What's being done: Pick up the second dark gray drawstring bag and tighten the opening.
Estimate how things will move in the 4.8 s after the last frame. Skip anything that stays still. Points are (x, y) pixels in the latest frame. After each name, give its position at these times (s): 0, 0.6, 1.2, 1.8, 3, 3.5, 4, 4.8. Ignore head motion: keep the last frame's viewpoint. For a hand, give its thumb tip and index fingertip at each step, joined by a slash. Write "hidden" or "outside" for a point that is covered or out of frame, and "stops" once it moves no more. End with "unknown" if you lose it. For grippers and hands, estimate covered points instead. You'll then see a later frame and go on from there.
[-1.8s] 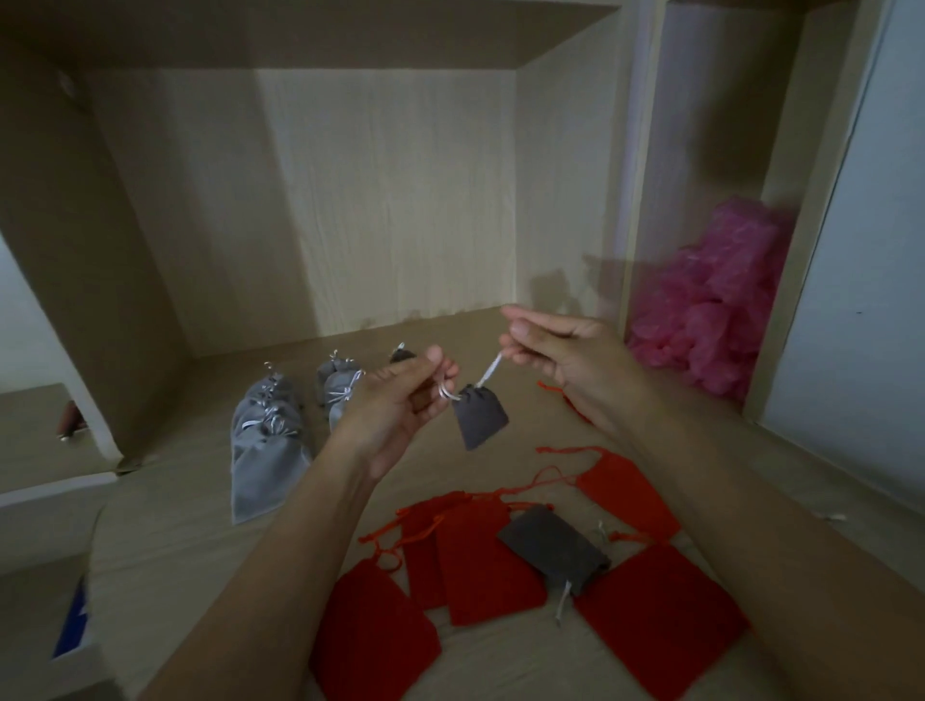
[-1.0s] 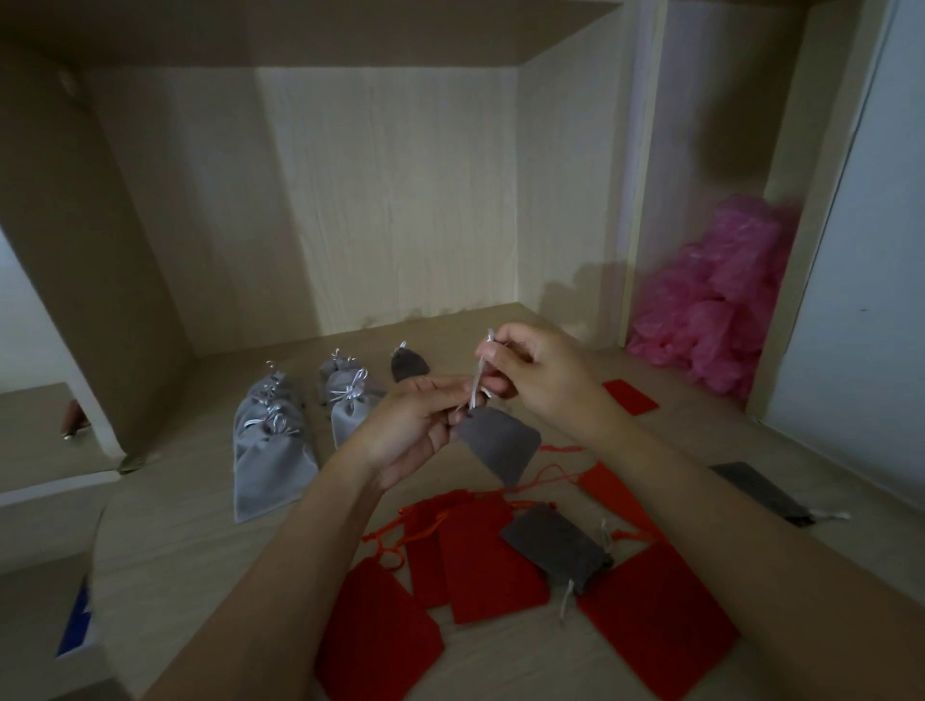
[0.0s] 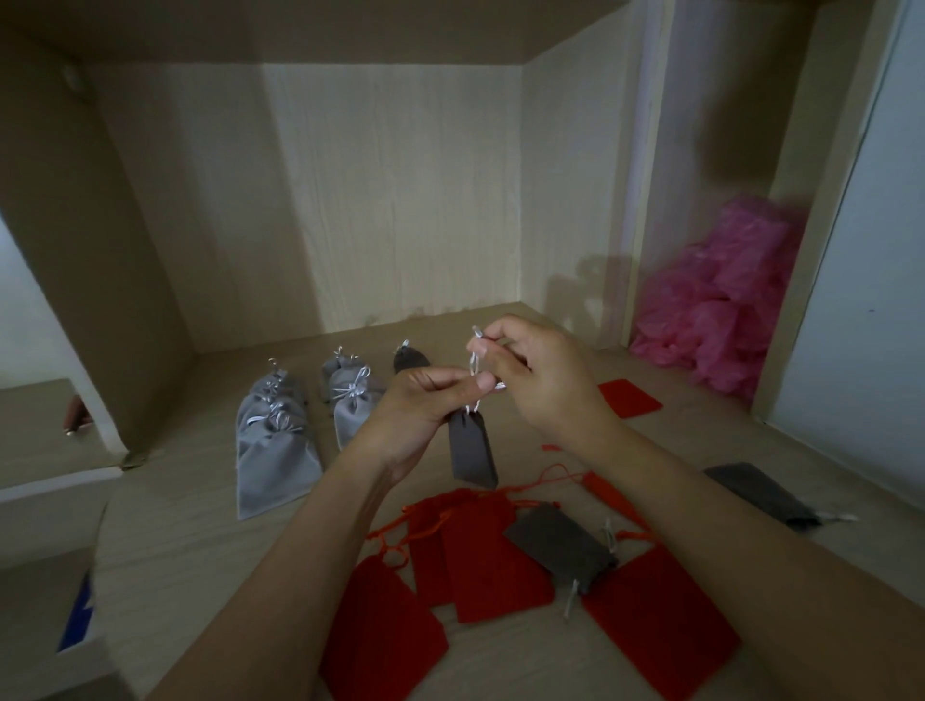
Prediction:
dark gray drawstring bag: (471, 449) (502, 425) (496, 431) (490, 431) (478, 413) (506, 408) (492, 427) (508, 393)
left hand: (495, 380)/(508, 384) (478, 379)/(490, 385) (478, 388)/(480, 372) (472, 385)/(475, 368) (478, 364)/(487, 362) (476, 365)/(480, 364) (483, 379)/(488, 373) (483, 412)/(487, 412)
right hand: (474, 338)/(473, 350) (472, 348)/(466, 340) (475, 387)/(480, 399) (477, 388)/(478, 393) (490, 357)/(498, 364) (533, 356)/(504, 343) (496, 380)/(485, 388) (533, 370)/(520, 381)

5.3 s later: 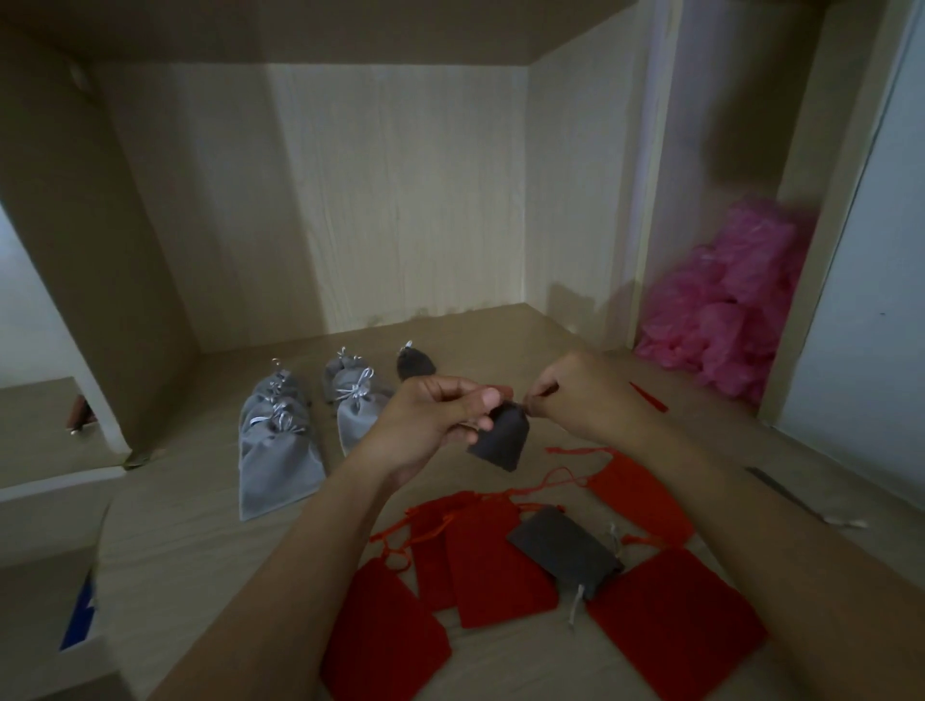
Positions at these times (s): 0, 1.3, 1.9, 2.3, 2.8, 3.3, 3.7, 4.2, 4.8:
dark gray drawstring bag: (502, 438) (488, 437) (505, 436) (499, 426) (499, 408) (497, 397) (511, 418) (499, 406) (493, 416)
left hand: (495, 397)/(509, 399) (468, 380)/(481, 387) (479, 398)/(488, 390) (473, 393)/(482, 378) (475, 376)/(488, 365) (465, 352)/(481, 356) (481, 360)/(490, 377) (471, 353)/(489, 365) (471, 352)/(494, 368)
right hand: (524, 404)/(524, 413) (481, 395)/(470, 397) (483, 405)/(478, 398) (485, 388)/(476, 383) (484, 366)/(480, 357) (478, 351)/(471, 335) (486, 373)/(490, 372) (476, 366)/(474, 379) (478, 360)/(483, 377)

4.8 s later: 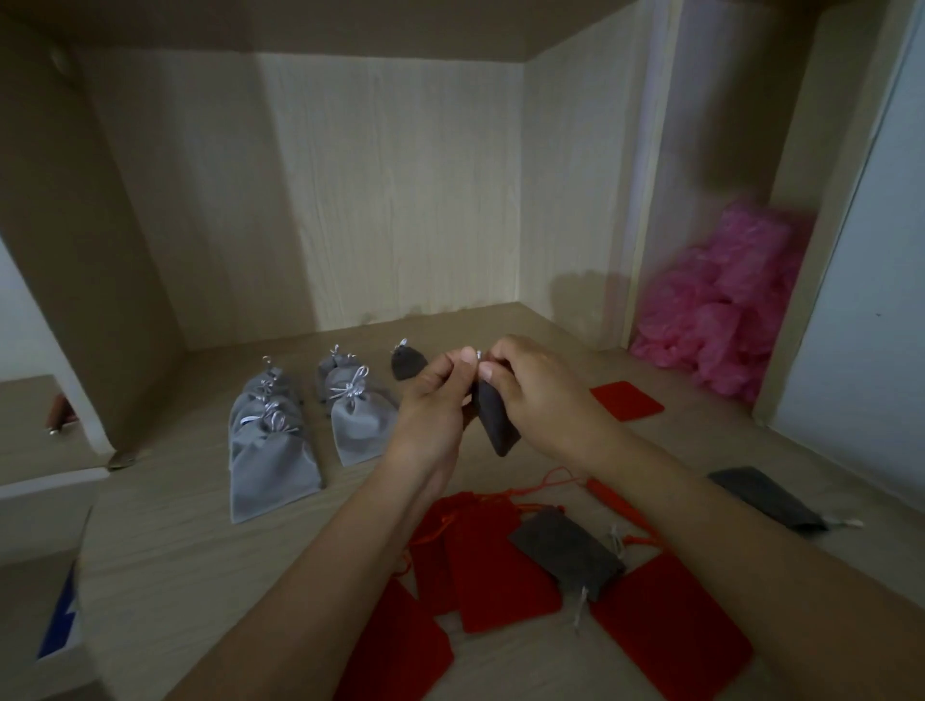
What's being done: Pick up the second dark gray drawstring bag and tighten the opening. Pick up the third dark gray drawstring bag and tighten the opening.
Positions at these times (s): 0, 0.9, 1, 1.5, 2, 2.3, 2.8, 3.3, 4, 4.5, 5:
dark gray drawstring bag: (494, 416) (491, 424) (489, 416) (479, 405) (478, 403) (487, 406) (528, 390) (532, 384) (443, 371) (423, 363) (427, 372)
left hand: (472, 351)/(495, 367) (479, 385)/(479, 378) (475, 371)/(473, 370) (470, 349)/(466, 347) (472, 347)/(472, 335) (472, 348)/(477, 340) (492, 358)/(497, 377) (488, 361)/(510, 373) (422, 354)/(413, 349) (403, 346)/(397, 349) (483, 374)/(477, 360)
right hand: (479, 359)/(484, 377) (480, 369)/(487, 386) (478, 360)/(483, 374) (484, 356)/(474, 341) (485, 349)/(488, 354) (488, 349)/(510, 363) (520, 346)/(541, 357) (522, 343)/(522, 347) (542, 414)/(544, 404) (539, 418)/(537, 410) (541, 422)/(543, 415)

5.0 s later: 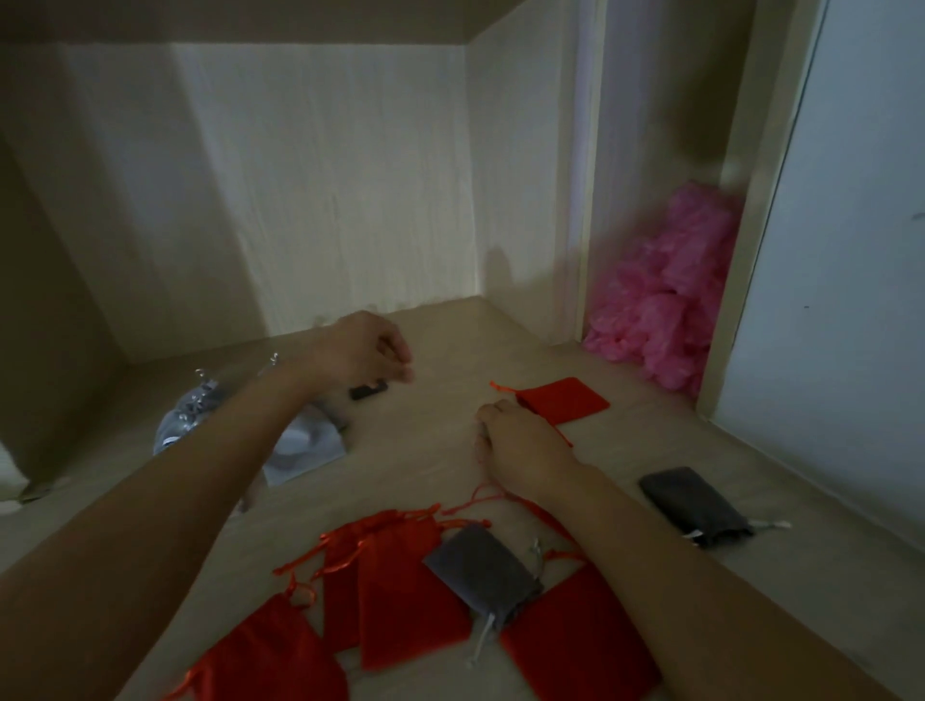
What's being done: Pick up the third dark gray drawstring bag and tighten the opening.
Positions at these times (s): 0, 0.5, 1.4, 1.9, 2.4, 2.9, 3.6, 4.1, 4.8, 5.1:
dark gray drawstring bag: (481, 574) (491, 583) (411, 430) (384, 412) (376, 433) (369, 496) (390, 484) (397, 455) (415, 456) (391, 457)
left hand: (414, 380)/(406, 366) (480, 627)/(499, 580) (384, 389)/(400, 391) (331, 361)/(361, 370) (335, 363)/(362, 380) (397, 415)/(420, 436) (377, 398)/(386, 413) (365, 379)/(387, 384) (390, 413)/(383, 405) (386, 398)/(382, 392)
right hand: (478, 427)/(483, 418) (475, 431)/(482, 422) (439, 394)/(425, 380) (451, 391)/(440, 380) (448, 397)/(440, 384) (388, 402)/(372, 388) (376, 409)/(370, 383) (375, 410)/(376, 380) (389, 412)/(389, 420) (393, 409)/(384, 385)

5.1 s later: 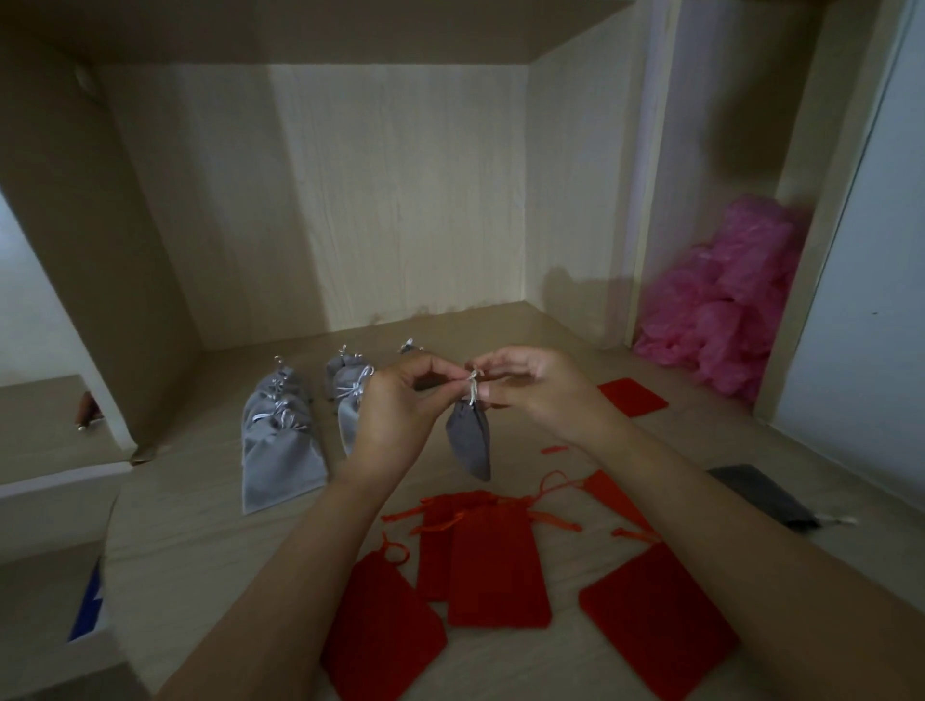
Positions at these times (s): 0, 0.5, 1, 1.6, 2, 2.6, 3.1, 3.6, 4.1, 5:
dark gray drawstring bag: (470, 438) (487, 391) (528, 425) (484, 441) (471, 427) (472, 420) (481, 427) (485, 412) (481, 422) (481, 414)
left hand: (469, 383)/(468, 377) (469, 376)/(468, 376) (486, 440)/(486, 422) (470, 385)/(474, 404) (466, 380)/(473, 390) (460, 367)/(467, 365) (466, 383)/(477, 369) (460, 362)/(472, 361) (466, 365)/(476, 359) (466, 357)/(472, 348)
right hand: (474, 394)/(469, 371) (532, 375)/(511, 371) (537, 390)/(520, 402) (490, 402)/(513, 416) (496, 398)/(496, 406) (471, 388)/(459, 385) (472, 370)/(469, 369) (471, 361)/(468, 351) (467, 367)/(464, 352) (467, 367)/(476, 353)

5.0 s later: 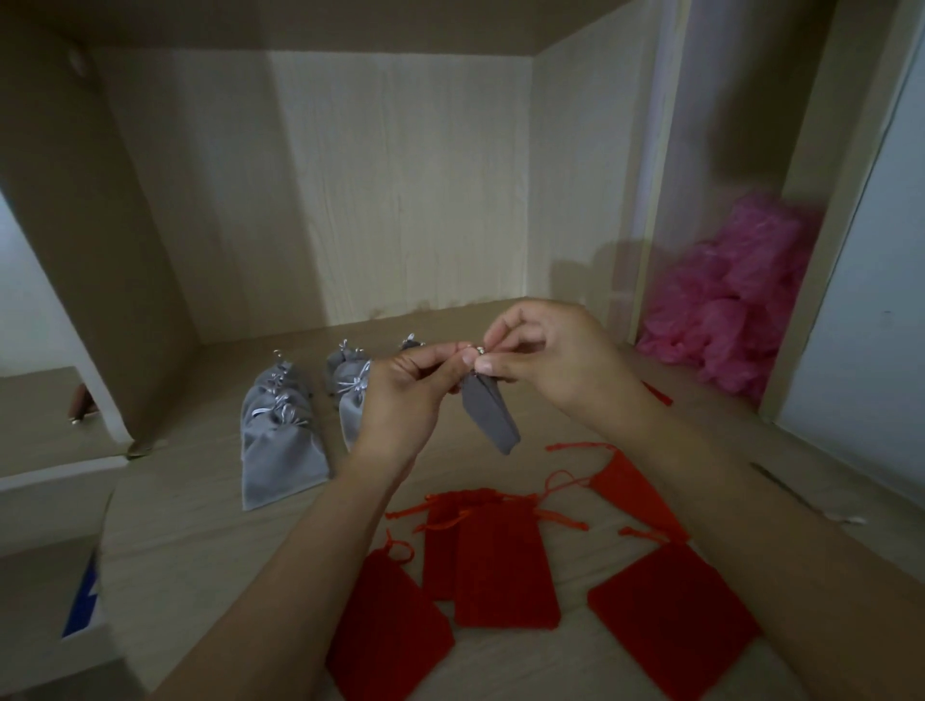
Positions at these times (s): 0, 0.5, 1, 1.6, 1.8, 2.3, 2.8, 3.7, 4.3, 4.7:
dark gray drawstring bag: (488, 411) (485, 415) (478, 404) (479, 408) (491, 410) (491, 422) (499, 429) (515, 448) (524, 464) (520, 462)
left hand: (473, 353)/(479, 343) (476, 349)/(486, 341) (463, 337)/(475, 328) (463, 341)/(474, 330) (471, 337)/(487, 344) (469, 338)/(483, 356) (467, 380)/(479, 363) (482, 418)/(459, 391) (481, 431)/(480, 400) (486, 420)/(493, 424)
right hand: (475, 363)/(485, 348) (474, 362)/(480, 364) (465, 348)/(460, 343) (468, 350)/(462, 349) (472, 352)/(466, 353) (460, 365)/(456, 359) (468, 382)/(458, 378) (496, 397)/(491, 414) (498, 415)/(498, 428) (502, 412)/(504, 427)

